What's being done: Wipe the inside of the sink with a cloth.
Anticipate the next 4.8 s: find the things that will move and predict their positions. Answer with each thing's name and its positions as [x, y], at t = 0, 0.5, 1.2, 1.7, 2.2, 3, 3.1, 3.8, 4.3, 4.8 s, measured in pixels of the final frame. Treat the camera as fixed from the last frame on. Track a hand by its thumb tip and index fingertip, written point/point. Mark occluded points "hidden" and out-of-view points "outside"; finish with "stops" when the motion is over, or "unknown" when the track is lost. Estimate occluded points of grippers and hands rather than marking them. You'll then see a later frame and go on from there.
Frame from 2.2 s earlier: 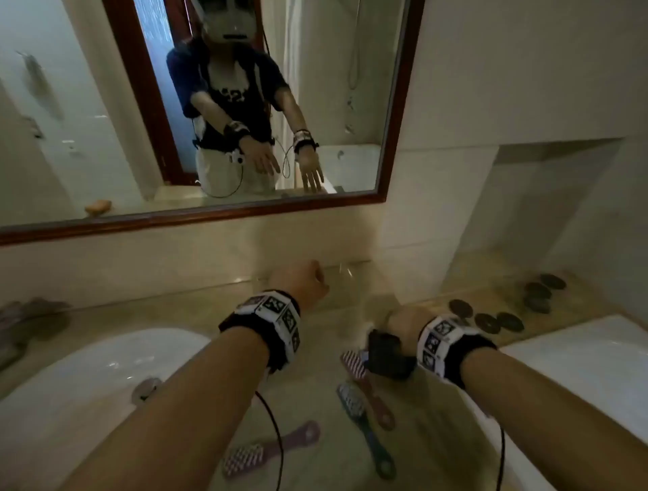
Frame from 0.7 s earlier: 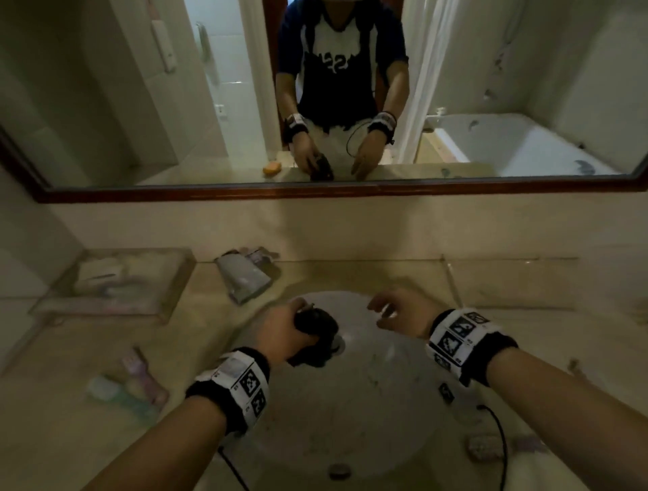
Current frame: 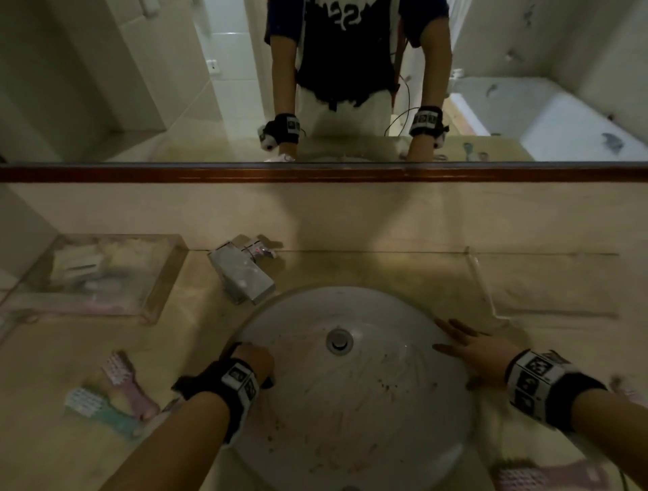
black cloth: [263, 378] [243, 396] [251, 369] [293, 337] [289, 377] [301, 339] [302, 335] [315, 325] [319, 345] [325, 329]
left hand: [267, 376]/[256, 379] [269, 423]/[263, 419] [274, 390]/[271, 387] [291, 353]/[290, 348] [280, 366]/[279, 364] unknown
right hand: [465, 382]/[428, 338] [459, 354]/[421, 311] [447, 347]/[409, 297] [446, 340]/[408, 297] [440, 340]/[406, 294] [440, 343]/[408, 297] [441, 342]/[408, 296] [437, 343]/[406, 295] [436, 344]/[405, 295] [432, 347]/[404, 295]

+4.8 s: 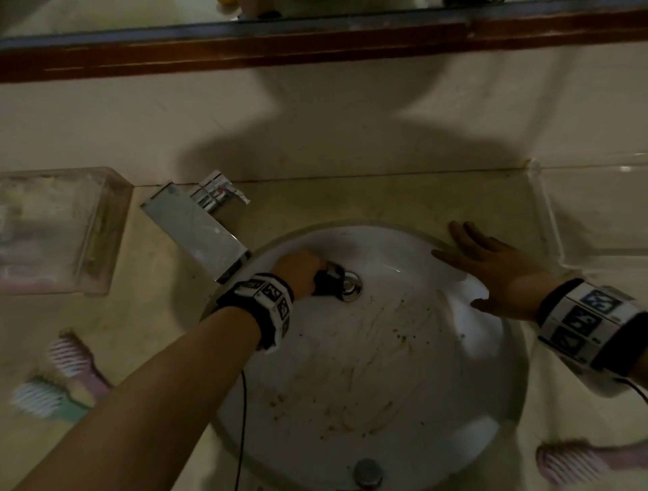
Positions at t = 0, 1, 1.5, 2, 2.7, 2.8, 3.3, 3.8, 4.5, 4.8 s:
black cloth: [329, 279] [344, 346] [302, 303] [321, 392] [310, 391] [308, 391] [296, 356] [286, 322] [264, 411] [283, 422]
left hand: [326, 277]/[320, 280] [329, 341]/[325, 349] [293, 306]/[299, 289] [312, 385]/[316, 370] [304, 391]/[290, 387] [310, 378]/[296, 372] [290, 369]/[281, 365] [286, 317]/[280, 311] [264, 390]/[259, 383] [274, 403]/[273, 394]

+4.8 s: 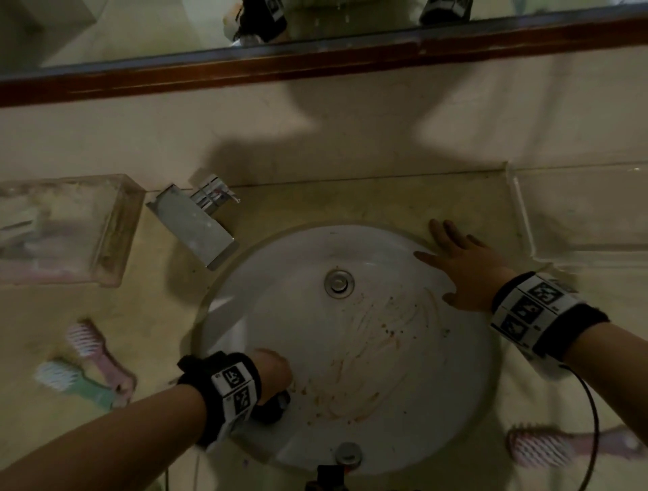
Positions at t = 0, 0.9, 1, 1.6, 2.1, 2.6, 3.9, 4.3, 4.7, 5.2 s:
black cloth: [272, 407] [293, 392] [298, 372] [313, 440] [332, 380] [361, 406] [392, 437] [409, 371] [447, 387] [463, 355]
left hand: [264, 388]/[265, 382] [289, 374]/[285, 372] [297, 353]/[299, 349] [302, 421]/[287, 420] [318, 374]/[312, 374] [346, 406]/[331, 416] [361, 426]/[365, 424] [396, 369]/[387, 384] [427, 390]/[419, 390] [425, 378]/[438, 362]

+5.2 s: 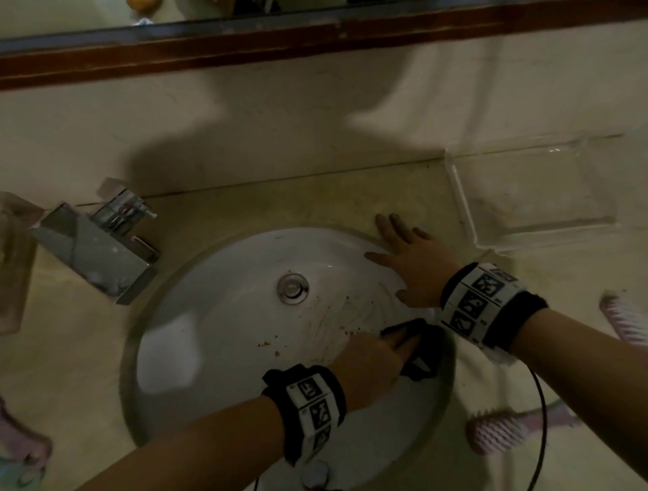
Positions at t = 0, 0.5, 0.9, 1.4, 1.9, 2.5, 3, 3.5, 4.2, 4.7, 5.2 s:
black cloth: [420, 349] [378, 318] [427, 335] [357, 312] [389, 285] [336, 325] [331, 286] [333, 318] [331, 341] [307, 356] [282, 373]
left hand: [386, 379]/[398, 359] [370, 367]/[367, 348] [407, 347]/[414, 325] [352, 349]/[349, 339] [386, 311]/[374, 318] [326, 320]/[313, 330] [321, 289]/[319, 286] [314, 325]/[326, 321] [322, 372]/[315, 380] unknown

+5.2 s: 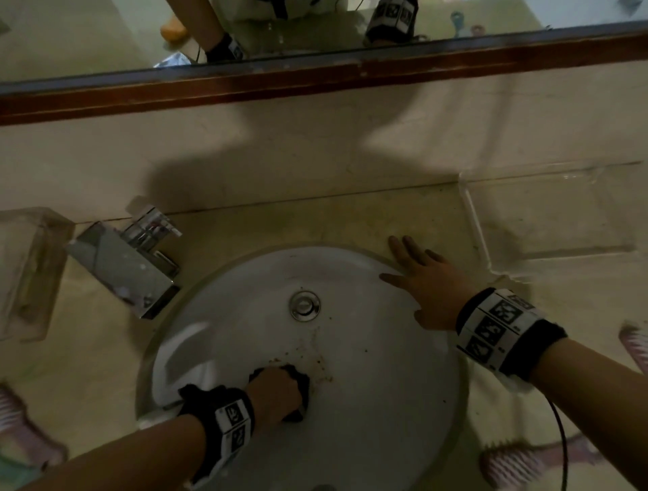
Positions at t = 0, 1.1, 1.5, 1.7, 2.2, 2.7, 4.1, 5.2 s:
black cloth: [292, 391] [314, 330] [418, 392] [366, 345] [346, 345] [277, 378] [260, 325] [229, 359]
left hand: [284, 422]/[269, 406] [319, 338]/[315, 337] [405, 408]/[386, 413] [376, 413]/[366, 397] [310, 396]/[328, 379] [238, 415]/[251, 391] [138, 428]/[142, 307] [137, 427]/[143, 306]
right hand: [415, 310]/[377, 268] [414, 310]/[376, 268] [413, 310]/[375, 268] [414, 311]/[376, 269] [413, 310]/[375, 268] [413, 312]/[375, 269] [247, 332]/[260, 306] [228, 358]/[223, 340]

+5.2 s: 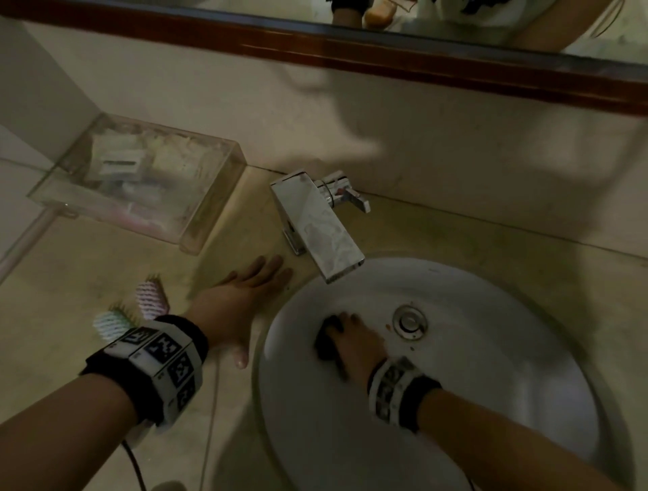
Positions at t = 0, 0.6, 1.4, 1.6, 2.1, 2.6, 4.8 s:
black cloth: [329, 343] [330, 405] [395, 441] [425, 348] [287, 414] [490, 416] [413, 346]
right hand: [331, 342]/[327, 321] [344, 417]/[325, 381] [405, 442]/[382, 403] [419, 352]/[422, 331] [279, 406]/[291, 401] [483, 417]/[469, 377] [411, 339]/[420, 327]

